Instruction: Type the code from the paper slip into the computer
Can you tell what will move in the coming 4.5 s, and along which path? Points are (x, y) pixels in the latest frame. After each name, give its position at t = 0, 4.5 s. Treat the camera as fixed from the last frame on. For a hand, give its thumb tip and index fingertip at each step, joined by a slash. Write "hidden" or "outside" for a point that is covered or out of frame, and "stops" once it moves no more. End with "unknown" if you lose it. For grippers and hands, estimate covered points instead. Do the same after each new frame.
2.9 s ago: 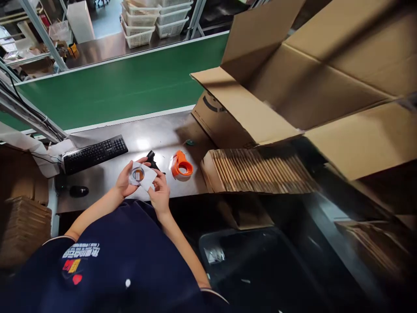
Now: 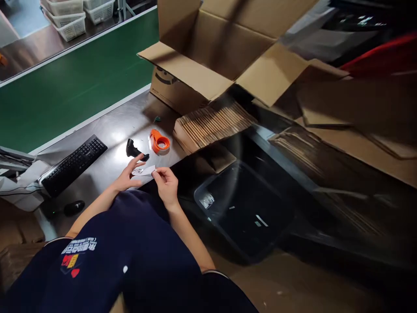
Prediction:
small white paper slip: (150, 170) (76, 205)
right hand: (153, 171)/(153, 173) (74, 212)/(50, 187)

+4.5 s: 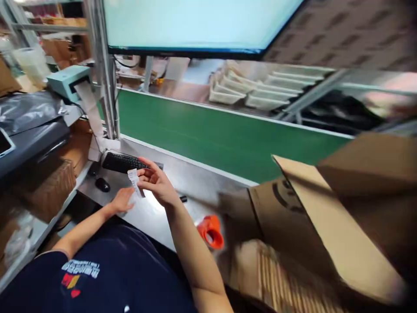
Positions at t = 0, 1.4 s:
small white paper slip: (136, 183) (155, 199)
right hand: (135, 185)/(136, 159) (155, 199)/(158, 200)

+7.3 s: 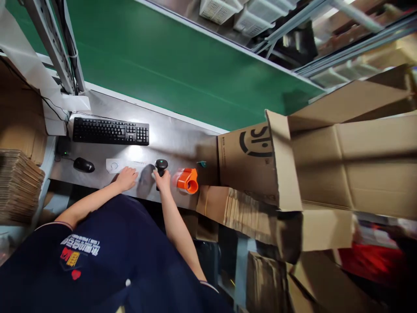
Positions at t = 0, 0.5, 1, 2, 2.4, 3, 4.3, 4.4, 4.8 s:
left hand: (135, 181)/(137, 174) (85, 153)/(86, 144) (82, 147)/(83, 141) (81, 147)/(84, 141) unknown
right hand: (154, 171)/(157, 170) (119, 160)/(116, 154) (90, 149)/(86, 145) (113, 146)/(109, 139) unknown

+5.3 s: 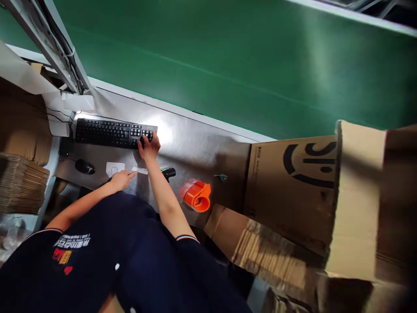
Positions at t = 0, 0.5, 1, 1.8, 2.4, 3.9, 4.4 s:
right hand: (140, 142)/(143, 136) (149, 142)/(153, 135) (144, 142)/(147, 136) (147, 147)/(150, 141) (142, 140)/(144, 136) (140, 149)/(142, 143) (140, 147)/(142, 141)

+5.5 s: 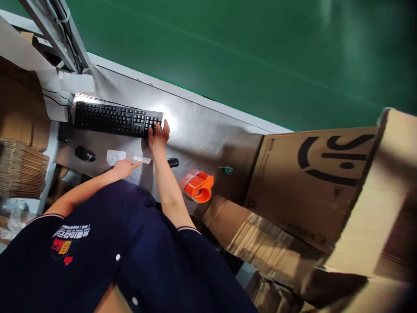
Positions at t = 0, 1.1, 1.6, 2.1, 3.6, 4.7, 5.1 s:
right hand: (151, 129)/(154, 125) (143, 148)/(143, 144) unknown

